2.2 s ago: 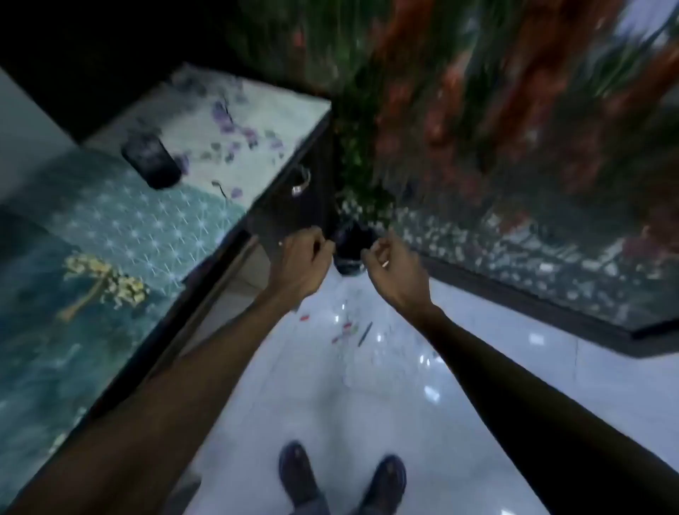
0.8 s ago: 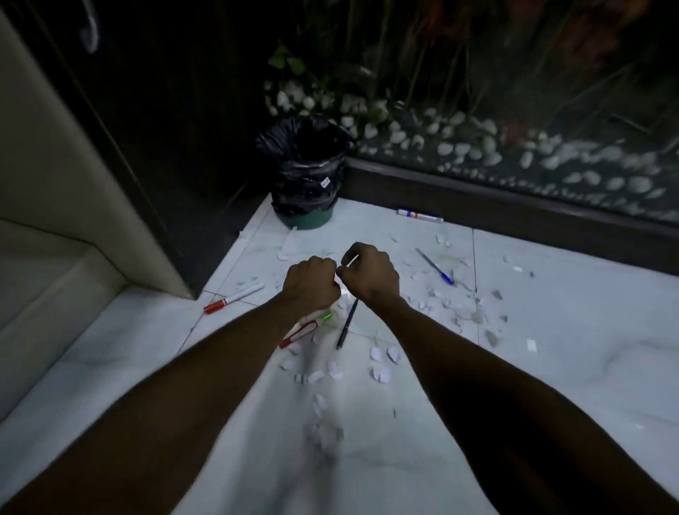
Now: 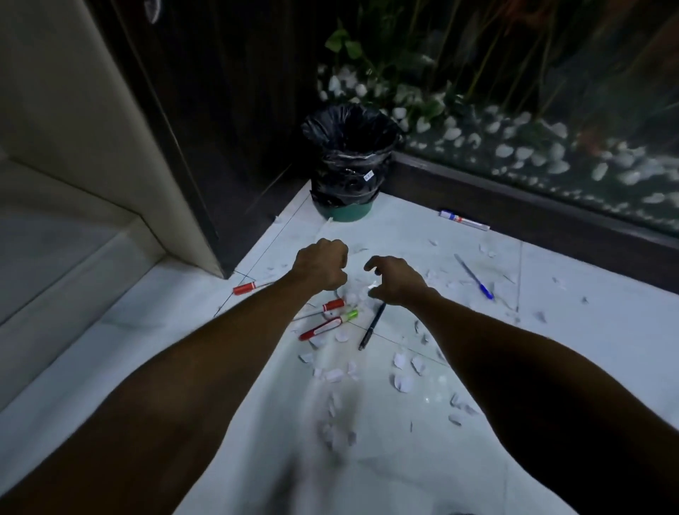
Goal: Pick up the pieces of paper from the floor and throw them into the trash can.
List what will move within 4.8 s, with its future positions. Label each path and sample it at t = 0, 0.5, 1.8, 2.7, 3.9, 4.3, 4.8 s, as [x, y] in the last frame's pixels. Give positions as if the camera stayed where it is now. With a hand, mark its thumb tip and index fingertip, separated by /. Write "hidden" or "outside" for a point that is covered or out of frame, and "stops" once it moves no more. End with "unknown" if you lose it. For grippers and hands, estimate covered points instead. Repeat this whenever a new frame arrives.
bunch of white paper scraps: hidden [357, 293] hidden [348, 134] hidden hidden hidden
bunch of white paper scraps: hidden hidden hidden hidden [321, 241] [348, 249] [328, 261]
left hand: [337, 275]/[340, 262] [356, 288]/[348, 281] [311, 272]/[315, 258] [310, 172]/[318, 172] [282, 228]/[288, 208] [276, 228]/[278, 227] [279, 257]/[274, 257]
right hand: [370, 295]/[368, 271] [360, 302]/[356, 283] [352, 299]/[341, 294] [347, 140]/[354, 130] [328, 245]/[324, 249] [360, 257]/[353, 256] [310, 271]/[303, 251]

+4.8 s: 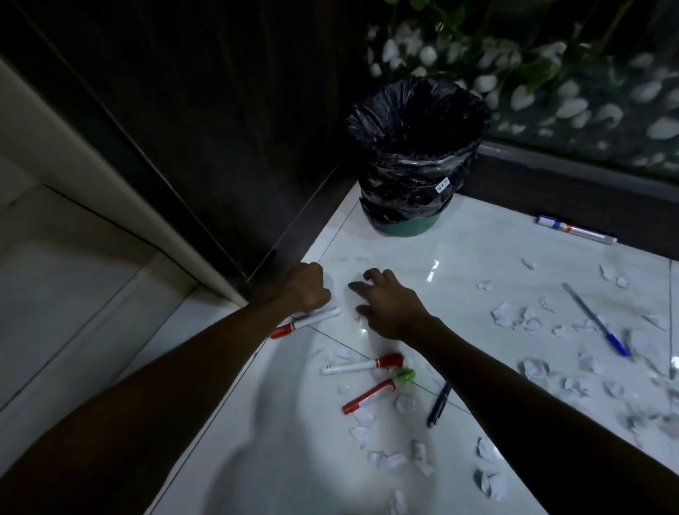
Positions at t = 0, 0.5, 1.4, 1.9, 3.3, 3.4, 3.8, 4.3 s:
white labelled marker with red cap: [364, 365] [364, 365] [364, 365] [364, 365] [353, 368] [352, 367] [370, 306] [376, 304]
bunch of white paper scraps: [384, 296] [358, 313] [367, 241] [410, 134] hidden hidden hidden hidden
bunch of white paper scraps: hidden [326, 298] [343, 202] [356, 132] hidden hidden hidden hidden
left hand: [323, 292]/[316, 291] [321, 312]/[328, 296] [335, 297]/[330, 296] [357, 125]/[356, 119] [308, 336]/[323, 325] [301, 336]/[316, 324] [331, 357]/[328, 332] [358, 369]/[350, 350]
right hand: [361, 310]/[352, 282] [364, 311]/[356, 307] [365, 240]/[362, 234] [411, 122]/[418, 113] [375, 371]/[370, 356] [373, 366]/[368, 354] [383, 317]/[385, 305] [363, 376]/[401, 345]

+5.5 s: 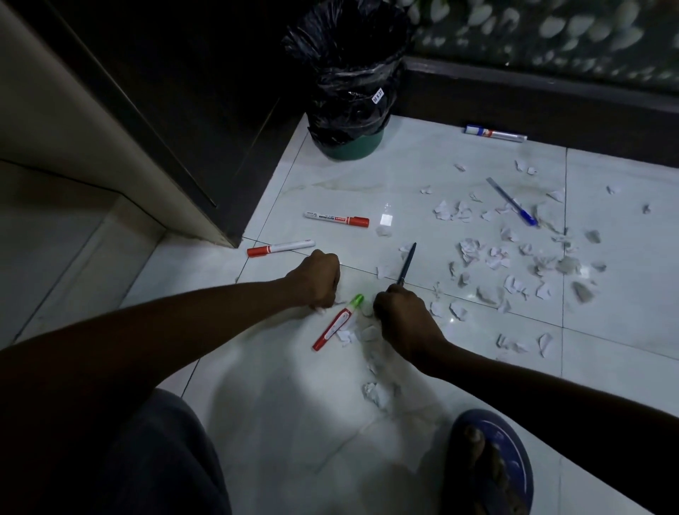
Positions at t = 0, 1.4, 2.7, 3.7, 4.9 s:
small green trash can with black liner: [349, 80] [349, 80] [349, 80] [409, 120] [404, 129]
bunch of white paper scraps: [372, 361] [380, 367] [372, 21] hidden hidden
left hand: [324, 302]/[322, 299] [364, 299]/[364, 289] [338, 13]/[317, 8] [406, 159]/[413, 153] [387, 272]/[390, 252]
right hand: [390, 316]/[381, 319] [372, 385]/[356, 342] [370, 27]/[377, 20] [478, 201]/[465, 199] [471, 235]/[462, 241]

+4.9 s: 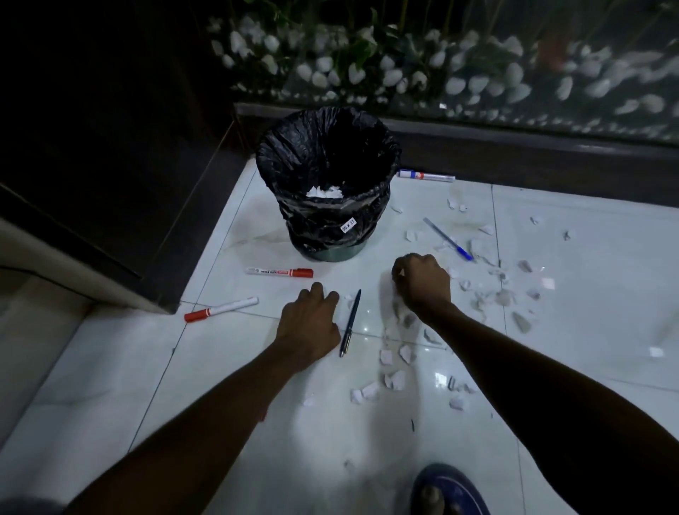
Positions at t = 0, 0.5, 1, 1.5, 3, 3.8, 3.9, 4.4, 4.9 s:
bunch of white paper scraps: [390, 374] [390, 374] [370, 382] [360, 383] [382, 377] [377, 320] [371, 271] [340, 176] hidden
bunch of white paper scraps: hidden hidden hidden hidden hidden [327, 319] [319, 275] [306, 174] hidden
left hand: [330, 326]/[332, 304] [321, 354]/[325, 351] [316, 390]/[319, 362] [316, 410]/[317, 394] [367, 447]/[350, 398] [324, 322]/[330, 318] [320, 280]/[326, 276] [285, 155]/[295, 145] [360, 269]/[356, 269]
right hand: [411, 278]/[403, 284] [396, 359]/[385, 348] [367, 404]/[372, 358] [379, 390]/[362, 377] [393, 422]/[372, 364] [373, 332]/[375, 326] [369, 281]/[373, 278] [328, 160]/[341, 148] [396, 212]/[396, 211]

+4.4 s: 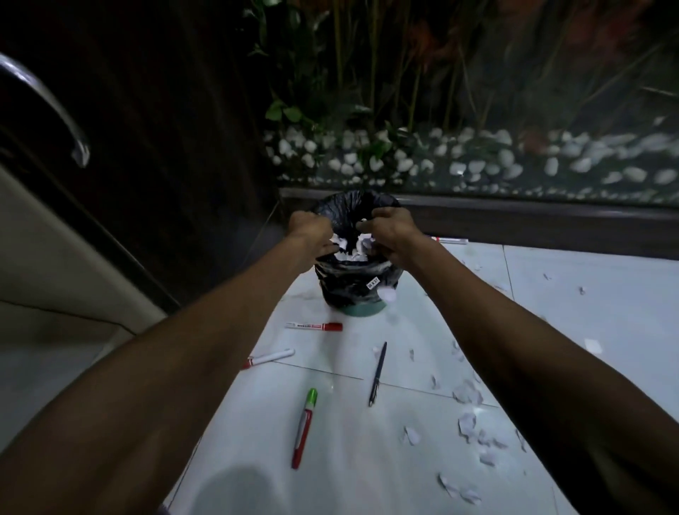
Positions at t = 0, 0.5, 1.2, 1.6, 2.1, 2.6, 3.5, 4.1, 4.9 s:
bunch of white paper scraps: hidden hidden hidden hidden [515, 349] [487, 373] [469, 367] [398, 220] hidden
bunch of white paper scraps: hidden hidden hidden hidden hidden [471, 378] [438, 363] [358, 236] hidden
left hand: [322, 230]/[330, 223] [383, 320]/[380, 320] [370, 353]/[377, 353] [406, 360]/[418, 342] [460, 358]/[468, 355] [483, 421]/[469, 354] [433, 361]/[423, 364] [361, 238]/[348, 233] [385, 254]/[391, 245]
right hand: [355, 232]/[365, 222] [412, 271]/[412, 271] [404, 360]/[398, 360] [469, 349]/[457, 339] [523, 363]/[513, 346] [488, 384]/[491, 349] [470, 370]/[466, 369] [391, 232]/[398, 229] [429, 237]/[421, 231]

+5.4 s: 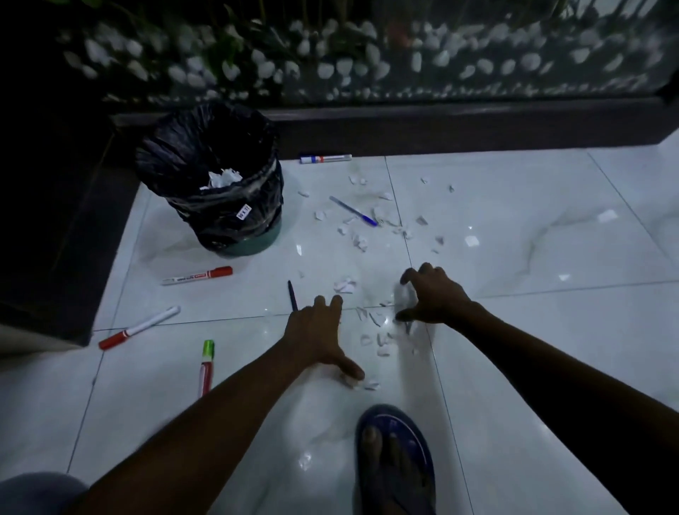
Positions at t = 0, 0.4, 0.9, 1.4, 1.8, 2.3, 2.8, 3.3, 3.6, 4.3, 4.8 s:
bunch of white paper scraps: [390, 327] [370, 330] [352, 285] [334, 304] [302, 192] [218, 160] hidden hidden hidden hidden hidden
bunch of white paper scraps: hidden hidden hidden [307, 295] [266, 183] [210, 169] hidden hidden hidden hidden hidden
left hand: [364, 378]/[336, 311] [353, 357]/[342, 328] [351, 328]/[345, 314] [297, 302]/[305, 303] [253, 188]/[259, 189] [187, 159]/[197, 146] [261, 226]/[274, 214] [232, 225]/[246, 183] [241, 258]/[267, 227] [267, 335]/[273, 314] [305, 327]/[316, 322]
right hand: [397, 322]/[407, 283] [374, 368]/[363, 308] [366, 294]/[362, 288] [340, 309]/[336, 305] [295, 194]/[297, 197] [238, 152]/[232, 148] [302, 174]/[286, 156] [315, 274]/[303, 260] [308, 282]/[302, 274] [325, 356]/[314, 321] [353, 327]/[349, 325]

